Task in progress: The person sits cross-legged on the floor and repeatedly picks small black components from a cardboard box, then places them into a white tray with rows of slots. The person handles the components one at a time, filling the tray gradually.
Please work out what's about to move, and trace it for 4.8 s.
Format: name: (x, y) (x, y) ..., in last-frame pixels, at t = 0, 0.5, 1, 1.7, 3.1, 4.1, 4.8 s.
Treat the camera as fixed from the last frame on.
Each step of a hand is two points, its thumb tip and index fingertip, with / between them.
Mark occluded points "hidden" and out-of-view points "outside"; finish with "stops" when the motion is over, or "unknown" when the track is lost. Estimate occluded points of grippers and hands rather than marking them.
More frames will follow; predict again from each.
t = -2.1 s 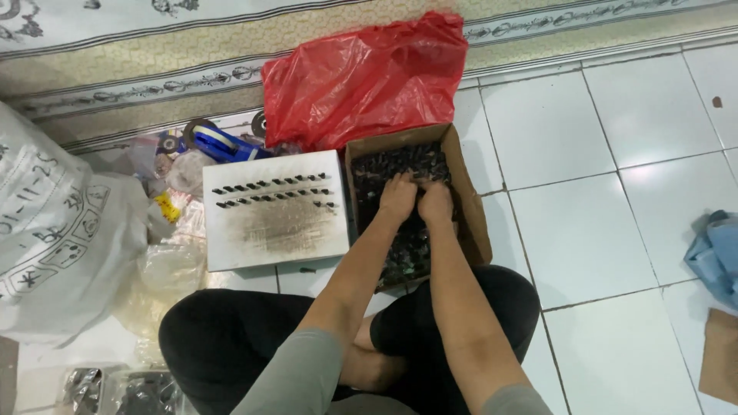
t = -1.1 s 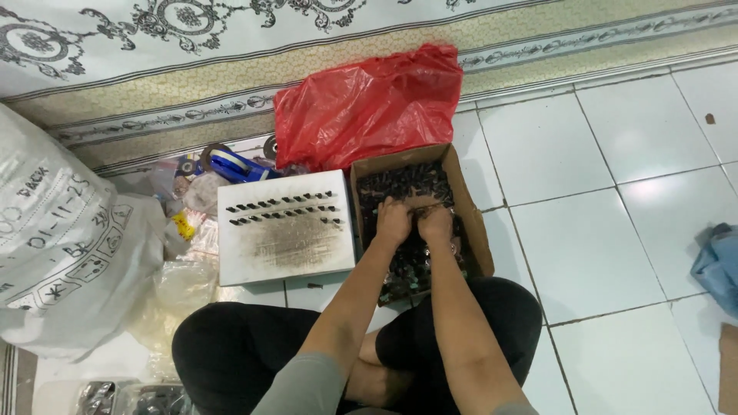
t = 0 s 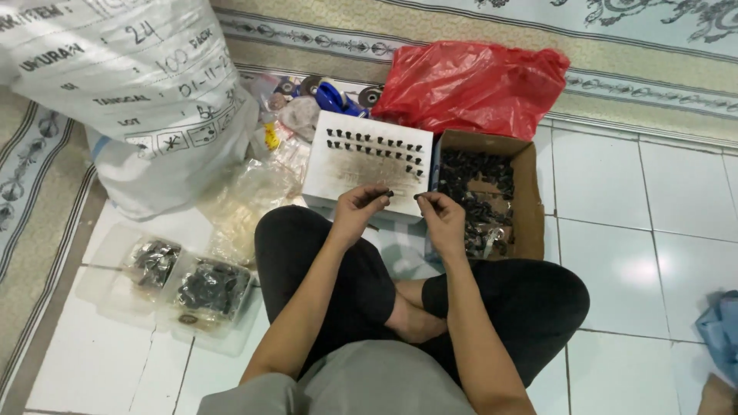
small black component: (417, 197) (396, 200) (396, 208) (400, 203) (406, 165) stops
left hand: (390, 198)/(389, 188) (391, 204)/(390, 195) (393, 207)/(394, 199) (395, 201)/(395, 193) (399, 180)/(392, 161) (488, 192)/(489, 191) (484, 199)/(486, 195)
right hand: (421, 197)/(419, 198) (397, 202)/(398, 202) (398, 211)/(395, 211) (401, 206)/(399, 206) (409, 163)/(413, 158) (505, 180)/(503, 178) (485, 207)/(482, 208)

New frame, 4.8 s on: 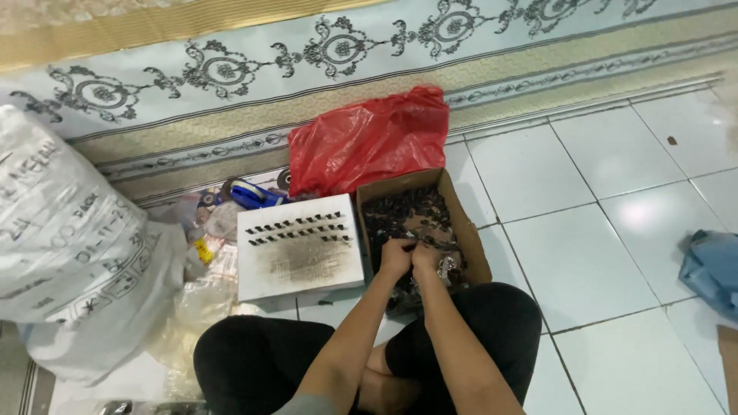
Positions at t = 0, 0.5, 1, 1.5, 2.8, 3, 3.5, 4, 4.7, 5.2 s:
small black component: hidden (410, 248) (396, 272) (312, 340) (304, 303) (309, 261) (302, 240) (304, 238) (308, 243) (308, 243)
left hand: (414, 241)/(417, 234) (398, 252)/(404, 247) (377, 274)/(379, 266) (287, 347)/(283, 330) (307, 305)/(307, 291) (296, 288)/(291, 262) (304, 263)/(296, 244) (305, 263)/(298, 244) (307, 262)/(298, 247) (370, 270)/(374, 263)
right hand: (425, 242)/(426, 242) (412, 245)/(414, 247) (400, 266)/(400, 268) (324, 324)/(322, 325) (318, 300)/(320, 294) (319, 257)/(318, 254) (316, 239)/(313, 235) (316, 241)/(313, 237) (374, 228)/(376, 221) (422, 264)/(423, 256)

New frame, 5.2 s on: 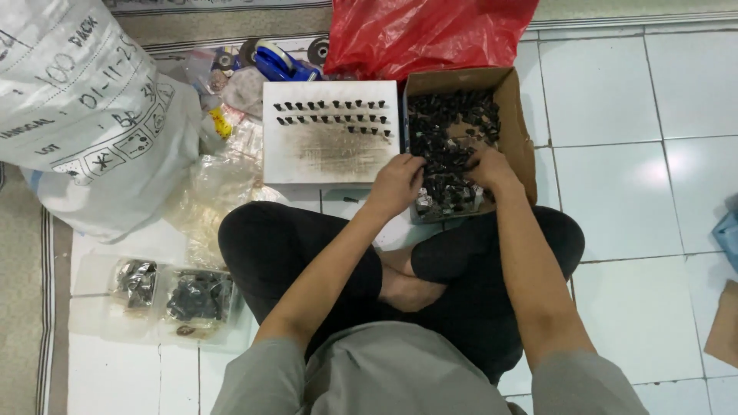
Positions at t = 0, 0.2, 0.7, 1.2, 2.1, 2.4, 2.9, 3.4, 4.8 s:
small black component: hidden hidden hidden hidden (402, 188) (376, 201) (374, 202) (358, 167) (340, 128)
left hand: (421, 170)/(426, 163) (440, 163)/(441, 166) (440, 164)/(440, 166) (441, 169)/(441, 175) (370, 194)/(371, 178) (363, 209)/(364, 195) (367, 210)/(369, 199) (353, 176)/(350, 159) (338, 150)/(328, 130)
right hand: (465, 175)/(467, 166) (460, 171)/(454, 165) (456, 164)/(450, 156) (457, 171)/(454, 168) (403, 194)/(406, 191) (377, 205)/(378, 203) (374, 210)/(373, 208) (358, 170)/(362, 165) (347, 129)/(346, 119)

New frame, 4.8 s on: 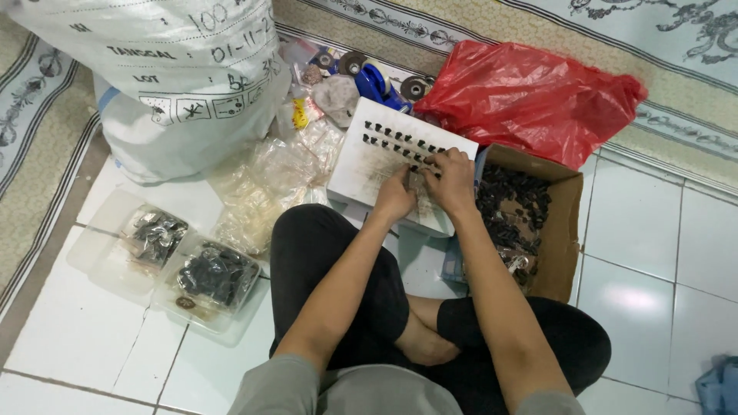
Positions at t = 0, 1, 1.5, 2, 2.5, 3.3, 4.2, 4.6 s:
small black component: hidden hidden hidden hidden hidden (476, 264) (472, 299) (453, 277)
left hand: (414, 189)/(408, 166) (482, 231)/(481, 234) (484, 232)/(483, 232) (492, 225)/(487, 229) (495, 227)/(494, 225) (461, 267)/(465, 249) (461, 299)/(469, 286) (447, 279)/(452, 267)
right hand: (425, 172)/(428, 164) (495, 244)/(490, 234) (499, 241)/(496, 232) (498, 234)/(492, 234) (500, 232)/(494, 238) (480, 266)/(475, 264) (474, 302)/(473, 305) (456, 282)/(455, 279)

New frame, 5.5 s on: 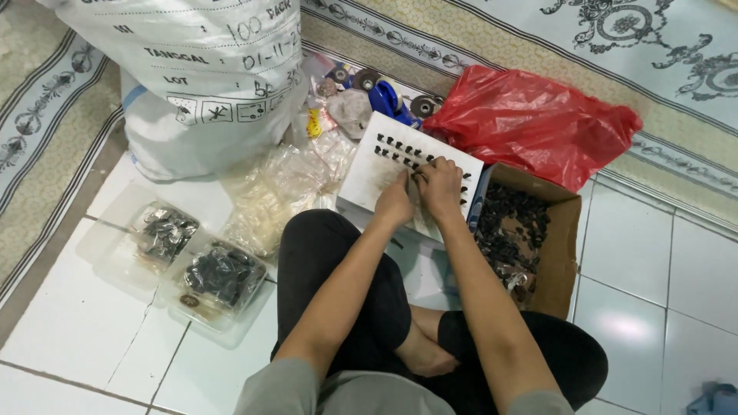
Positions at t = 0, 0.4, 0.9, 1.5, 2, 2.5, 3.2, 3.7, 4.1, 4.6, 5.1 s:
small black component: hidden hidden hidden hidden hidden hidden hidden (504, 247) (471, 249) (455, 253) (449, 246)
left hand: (409, 205)/(403, 174) (413, 199)/(409, 172) (430, 208)/(430, 200) (476, 246)/(474, 249) (475, 248)/(475, 246) (489, 242)/(487, 247) (484, 249)/(484, 255) (493, 249)/(496, 242) (459, 242)/(463, 231) (444, 251)/(449, 240) (440, 244)/(444, 236)
right hand: (418, 176)/(418, 174) (414, 179)/(414, 173) (506, 215)/(508, 210) (489, 254)/(483, 243) (493, 253)/(490, 243) (492, 246)/(487, 246) (489, 254)/(489, 262) (501, 249)/(502, 247) (474, 249)/(468, 247) (461, 253)/(459, 254) (451, 249)/(450, 247)

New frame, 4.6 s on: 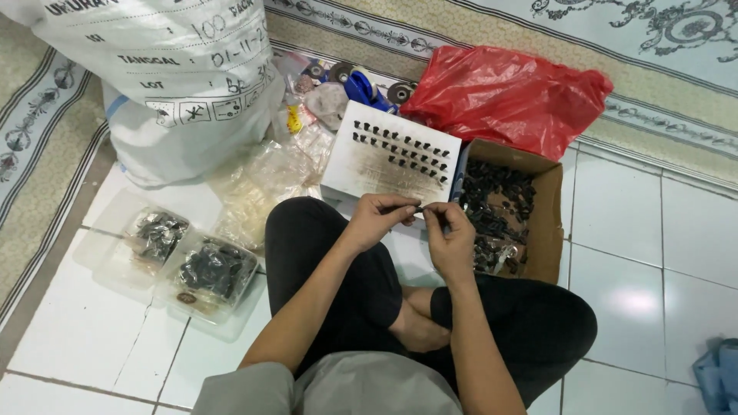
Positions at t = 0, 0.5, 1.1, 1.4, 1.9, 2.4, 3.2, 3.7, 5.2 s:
small black component: (421, 209) (419, 206) (384, 151) (379, 151) (379, 155) stops
left hand: (414, 211)/(418, 201) (412, 208)/(416, 201) (365, 178)/(358, 153) (368, 178)/(364, 155) (371, 176)/(367, 154) (403, 187)/(399, 192) (469, 204)/(466, 205) (472, 207)/(472, 209) (488, 222)/(484, 217)
right hand: (428, 209)/(426, 211) (422, 210)/(420, 209) (385, 156)/(385, 152) (380, 157)/(380, 153) (383, 160)/(383, 152) (493, 223)/(501, 222) (478, 226)/(477, 218) (483, 213)/(480, 218) (518, 226)/(520, 229)

